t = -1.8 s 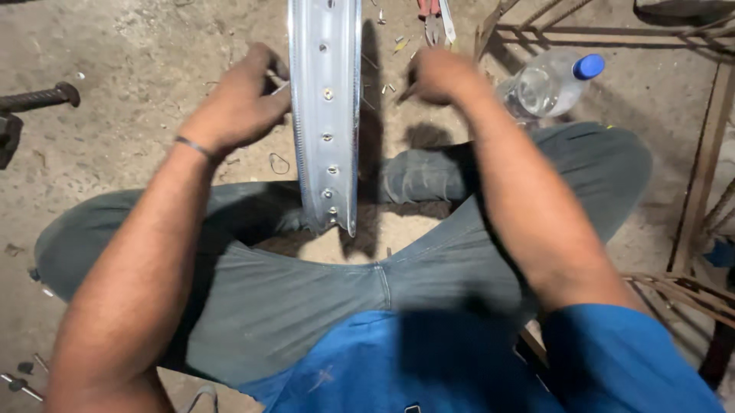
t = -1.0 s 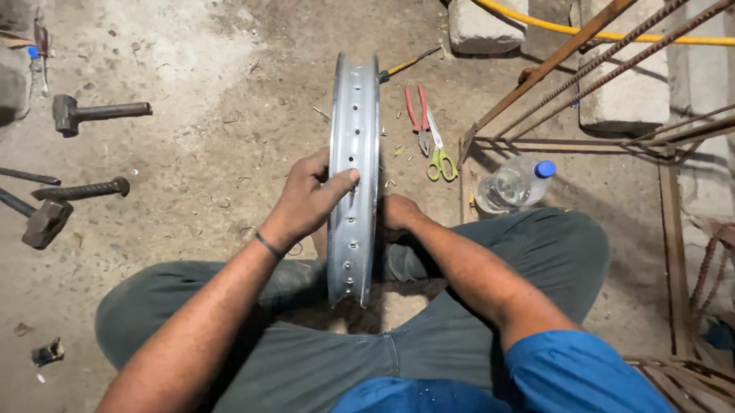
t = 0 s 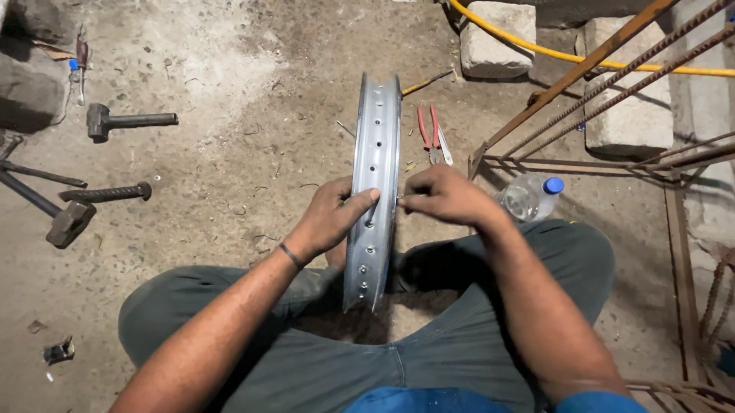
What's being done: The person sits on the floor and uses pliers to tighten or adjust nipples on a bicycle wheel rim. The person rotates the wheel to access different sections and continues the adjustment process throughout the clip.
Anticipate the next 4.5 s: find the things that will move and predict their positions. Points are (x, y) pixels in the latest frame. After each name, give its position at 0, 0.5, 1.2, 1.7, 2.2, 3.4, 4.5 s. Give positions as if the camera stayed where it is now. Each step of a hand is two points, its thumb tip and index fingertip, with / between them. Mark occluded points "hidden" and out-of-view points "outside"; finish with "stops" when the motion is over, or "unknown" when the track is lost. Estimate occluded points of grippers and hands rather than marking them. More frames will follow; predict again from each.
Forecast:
flat metal spoke wrench: hidden hidden (386, 223) (408, 163) hidden (331, 225) (439, 169)
left hand: (372, 194)/(373, 191) (367, 201)/(377, 193) (359, 201)/(375, 206) (350, 207)/(333, 185) (429, 382)/(447, 381) (330, 239)/(328, 242) (363, 200)/(345, 177)
right hand: (407, 199)/(408, 198) (396, 193)/(388, 181) (391, 236)/(377, 218) (401, 170)/(403, 161) (383, 180)/(386, 166) (398, 174)/(395, 178) (450, 186)/(440, 166)

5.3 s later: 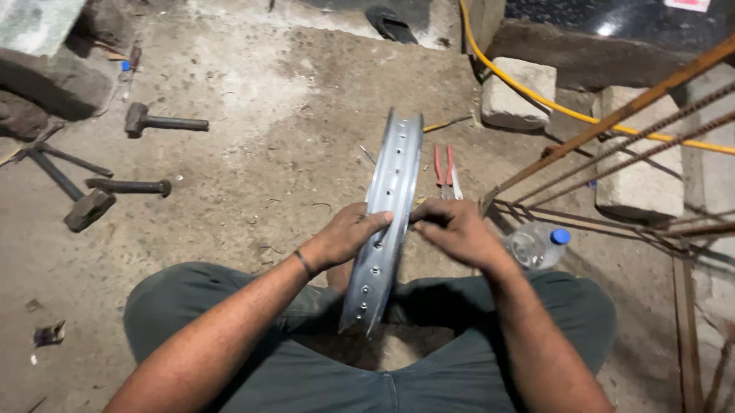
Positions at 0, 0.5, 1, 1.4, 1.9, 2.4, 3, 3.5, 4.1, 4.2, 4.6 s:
left hand: (382, 216)/(384, 225) (382, 215)/(387, 220) (381, 215)/(392, 218) (383, 213)/(376, 174) (359, 215)/(369, 189) (371, 231)/(385, 197) (379, 227)/(388, 214) (379, 230)/(389, 213) (369, 205)/(375, 188) (368, 203)/(367, 182) (384, 226)/(380, 208)
right hand: (412, 230)/(402, 220) (415, 233)/(409, 227) (404, 246)/(394, 228) (386, 197)/(384, 185) (383, 209)/(378, 197) (392, 206)/(388, 196) (438, 191)/(432, 176) (388, 222)/(392, 209) (393, 216)/(385, 224) (395, 218)/(381, 228) (392, 223)/(378, 237)

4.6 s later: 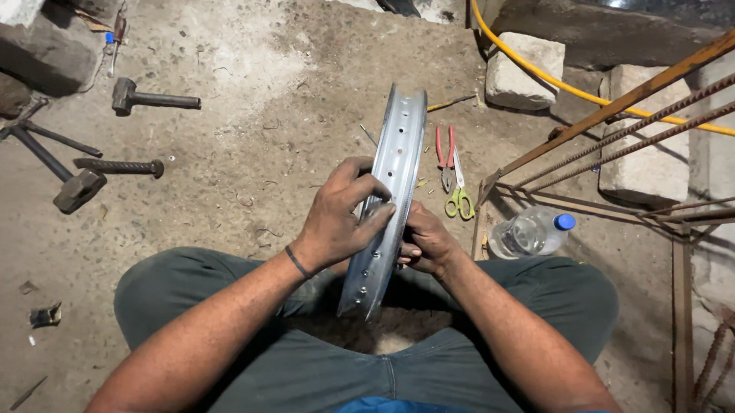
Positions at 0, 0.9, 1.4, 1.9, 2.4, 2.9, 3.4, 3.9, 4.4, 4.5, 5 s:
right hand: (395, 206)/(380, 220) (396, 202)/(379, 211) (392, 204)/(377, 210) (395, 202)/(378, 208) (394, 204)/(377, 209) (396, 205)/(381, 206) (414, 202)/(400, 203) (415, 200)/(401, 205) (413, 202)/(398, 207) (412, 201)/(397, 207) (406, 203)/(390, 203)

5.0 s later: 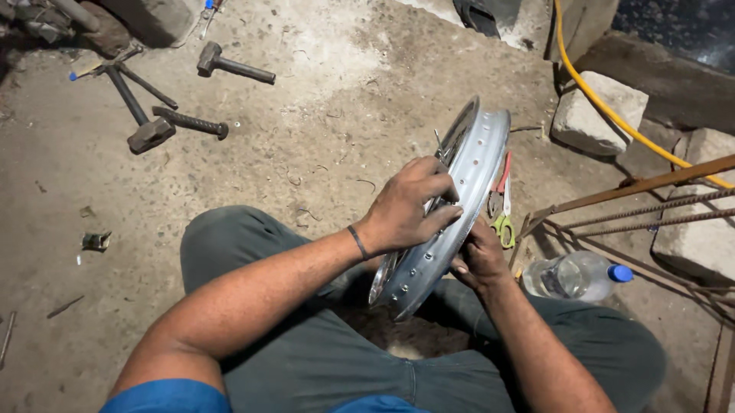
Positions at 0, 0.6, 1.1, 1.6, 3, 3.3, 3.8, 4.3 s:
flat metal spoke wrench: hidden hidden (508, 242) (486, 251) (503, 196) (505, 191) (486, 196) (503, 197)
left hand: (456, 213)/(451, 197) (464, 242)/(462, 230) (464, 235)/(463, 226) (464, 221)/(464, 219) (453, 185)/(456, 194) (460, 179)/(459, 187) (457, 177)/(469, 186) (453, 179)/(459, 186)
right hand: (463, 216)/(447, 213) (472, 195)/(480, 171) (485, 211)/(496, 199) (459, 227)/(470, 201) (530, 168)/(512, 182) (536, 183)/(512, 185) (491, 197)/(486, 191) (487, 195)/(489, 184)

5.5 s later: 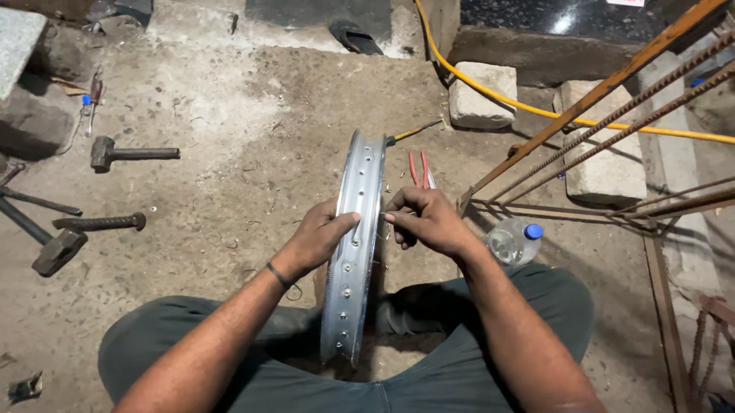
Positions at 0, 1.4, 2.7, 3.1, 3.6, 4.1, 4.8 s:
flat metal spoke wrench: (404, 212) hidden (385, 235) (403, 194) hidden hidden hidden
right hand: (391, 217)/(392, 219) (387, 210)/(390, 212) (375, 242)/(364, 239) (393, 203)/(391, 200) (396, 184)/(387, 182) (389, 247)/(380, 241) (398, 211)/(399, 210)

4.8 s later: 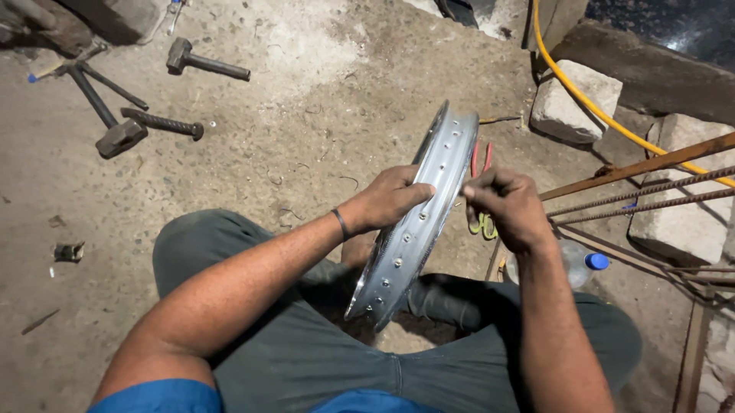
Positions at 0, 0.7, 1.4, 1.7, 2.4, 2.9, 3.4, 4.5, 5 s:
flat metal spoke wrench: hidden hidden (482, 176) (472, 188) (472, 197) (468, 200) (461, 203) stops
left hand: (428, 191)/(429, 192) (426, 193)/(430, 196) (416, 188)/(431, 177) (427, 208)/(435, 187) (431, 199)/(437, 177) (432, 195)/(439, 176) (431, 192)/(436, 176) (427, 193)/(435, 177) (426, 196)/(433, 182)
right hand: (466, 195)/(466, 194) (435, 233)/(425, 231) (504, 165)/(504, 155) (490, 171)/(489, 162) (485, 174)/(484, 160) (476, 176)/(474, 161) (470, 177)/(467, 163) (467, 180)/(464, 167) (466, 182)/(464, 167)

